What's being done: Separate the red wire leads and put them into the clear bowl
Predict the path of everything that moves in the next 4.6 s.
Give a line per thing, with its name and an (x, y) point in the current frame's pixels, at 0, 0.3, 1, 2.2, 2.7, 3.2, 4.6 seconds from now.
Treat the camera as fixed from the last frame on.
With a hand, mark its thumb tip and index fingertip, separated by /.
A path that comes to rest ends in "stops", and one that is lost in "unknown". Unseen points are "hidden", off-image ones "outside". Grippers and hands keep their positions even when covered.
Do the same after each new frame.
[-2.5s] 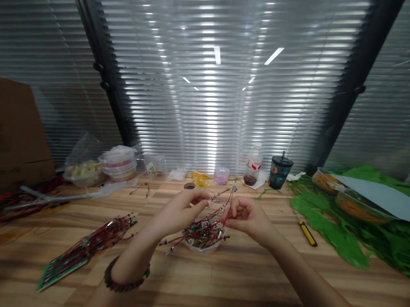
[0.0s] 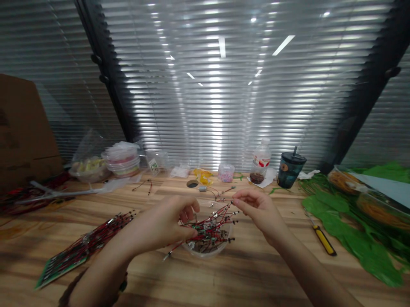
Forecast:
clear bowl of red wire leads: (208, 240) (208, 240) (208, 240) (208, 240) (208, 240) (196, 235) (174, 226)
green circuit board panel with red wires: (69, 259) (69, 259) (69, 259) (91, 247) (90, 245) (116, 198) (237, 237)
left hand: (197, 229)/(198, 216) (193, 221)/(190, 207) (204, 222)/(212, 202) (108, 234)/(101, 234) (112, 226)/(107, 226) (132, 175)/(137, 171) (231, 237)/(233, 236)
right hand: (232, 201)/(232, 201) (234, 206)/(231, 205) (234, 198)/(234, 197) (256, 192)/(256, 191) (254, 200)/(254, 201) (227, 260)/(215, 242) (248, 232)/(242, 226)

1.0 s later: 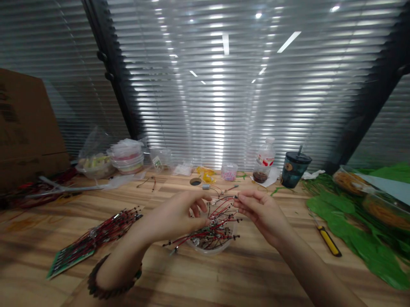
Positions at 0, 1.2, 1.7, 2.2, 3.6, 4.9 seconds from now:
clear bowl of red wire leads: (212, 236) (212, 236) (212, 236) (200, 232) (177, 221) (177, 221)
green circuit board panel with red wires: (77, 252) (98, 241) (98, 239) (123, 193) (241, 235) (240, 238)
left hand: (209, 219)/(216, 200) (114, 229)/(107, 228) (118, 221)/(113, 221) (137, 171)/(143, 168) (235, 235)/(236, 234) (238, 242)/(245, 235)
right hand: (238, 196)/(238, 196) (260, 191)/(260, 189) (258, 199)/(258, 199) (231, 257)/(219, 239) (252, 230)/(245, 224) (247, 250)/(238, 240)

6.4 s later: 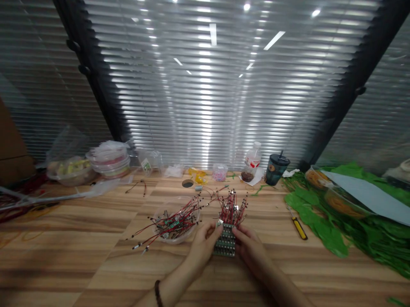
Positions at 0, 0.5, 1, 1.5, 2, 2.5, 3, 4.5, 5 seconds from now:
green circuit board panel with red wires: (225, 238) (225, 240) (226, 243) (237, 243) (246, 237) (238, 242) (245, 235) (254, 240) (253, 244)
green circuit strip with red wires: hidden hidden hidden (215, 238) (203, 209) (196, 209) (208, 209) (205, 286) (202, 290)
left hand: (225, 227)/(224, 229) (222, 227)/(225, 236) (221, 227)/(225, 238) (219, 223)/(218, 238) (205, 210)/(202, 223) (198, 215)/(194, 217) (212, 211)/(209, 222) (227, 240)/(223, 238) (226, 235)/(226, 237)
right hand: (233, 230)/(227, 226) (231, 230)/(226, 229) (232, 234)/(225, 230) (235, 229)/(232, 228) (247, 225)/(243, 227) (240, 231)/(237, 231) (248, 221)/(242, 220) (241, 228)/(241, 219) (239, 230)/(237, 223)

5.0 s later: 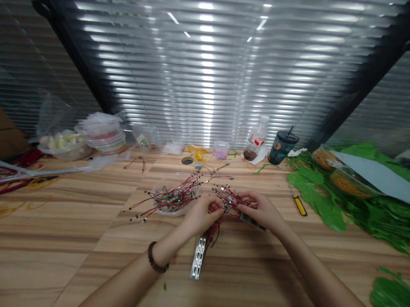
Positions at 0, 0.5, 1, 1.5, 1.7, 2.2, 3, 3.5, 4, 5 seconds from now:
green circuit board panel with red wires: (250, 219) (241, 214) (246, 215) (242, 212) stops
green circuit strip with red wires: (199, 257) (197, 260) (201, 263) (206, 262) (205, 262) (203, 267) (201, 266) (200, 266) (200, 265) (203, 270)
left hand: (224, 210)/(224, 212) (219, 211)/(219, 214) (220, 214)/(219, 209) (226, 217)/(224, 214) (226, 217)/(225, 214) (227, 214)/(227, 214) (226, 215)/(226, 217) (226, 217)/(226, 217) stops
right hand: (237, 206)/(236, 199) (232, 212)/(227, 207) (228, 218)/(225, 215) (230, 209)/(229, 211) (229, 211)/(227, 212) (230, 212)/(228, 216) stops

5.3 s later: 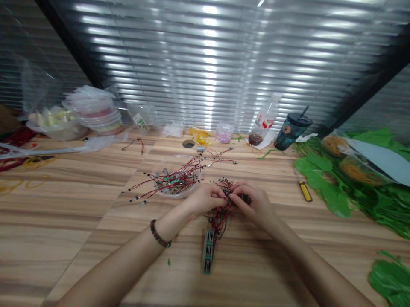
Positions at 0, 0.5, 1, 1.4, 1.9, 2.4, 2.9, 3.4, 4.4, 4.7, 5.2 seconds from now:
green circuit board panel with red wires: (245, 198) (245, 200) (248, 207) (248, 210) (241, 203) (244, 207) (241, 205) (254, 208) (250, 207) stops
green circuit strip with red wires: (208, 250) (206, 249) (197, 251) (195, 260) (198, 236) (183, 236) (189, 231) (191, 231) (178, 243) (165, 256) (208, 251)
left hand: (229, 203)/(226, 203) (230, 201)/(226, 202) (223, 207)/(232, 197) (214, 224)/(221, 199) (197, 239)/(197, 238) (190, 236)/(190, 234) (197, 231)/(195, 230) (198, 232)/(197, 230) (191, 241)/(189, 237) (182, 256)/(182, 247) (221, 258)/(219, 238)
right hand: (232, 196)/(232, 200) (232, 198)/(236, 205) (235, 211)/(233, 208) (230, 213)/(228, 216) (235, 203)/(234, 203) (229, 208)/(226, 208) (232, 204)/(227, 203) (211, 214)/(215, 207) (238, 231)/(231, 235) (233, 238)/(218, 232) (222, 238)/(219, 233)

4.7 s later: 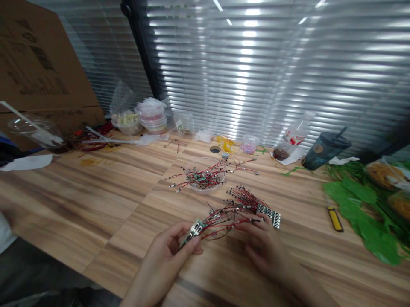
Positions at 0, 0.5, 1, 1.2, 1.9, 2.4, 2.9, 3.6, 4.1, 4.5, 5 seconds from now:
green circuit board panel with red wires: (267, 214) (267, 214) (267, 214) (268, 213) (277, 240) (257, 236) (256, 239) (259, 246) (268, 250) (264, 244) (279, 246)
green circuit strip with red wires: (192, 233) (227, 238) (207, 241) (171, 242) (178, 236) (183, 232) stops
green circuit strip with red wires: hidden hidden hidden hidden hidden hidden hidden hidden (253, 250) (246, 240) (244, 235)
left hand: (206, 236)/(204, 232) (238, 247)/(236, 234) (209, 239)/(210, 235) (174, 242)/(173, 235) (215, 235)/(209, 228) (256, 233)/(253, 236) (257, 249)/(255, 245) (260, 256)/(259, 250) (260, 255)/(261, 250) (256, 242)/(253, 239) (254, 237)/(251, 234)
right hand: (248, 241)/(235, 229) (240, 231)/(238, 227) (247, 245)/(240, 228) (279, 222)/(276, 209) (272, 244)/(267, 230) (265, 237)/(253, 226) (259, 238)/(253, 232) (264, 240)/(255, 238) (268, 239)/(259, 241) (266, 234)/(256, 232) (279, 233)/(270, 235)

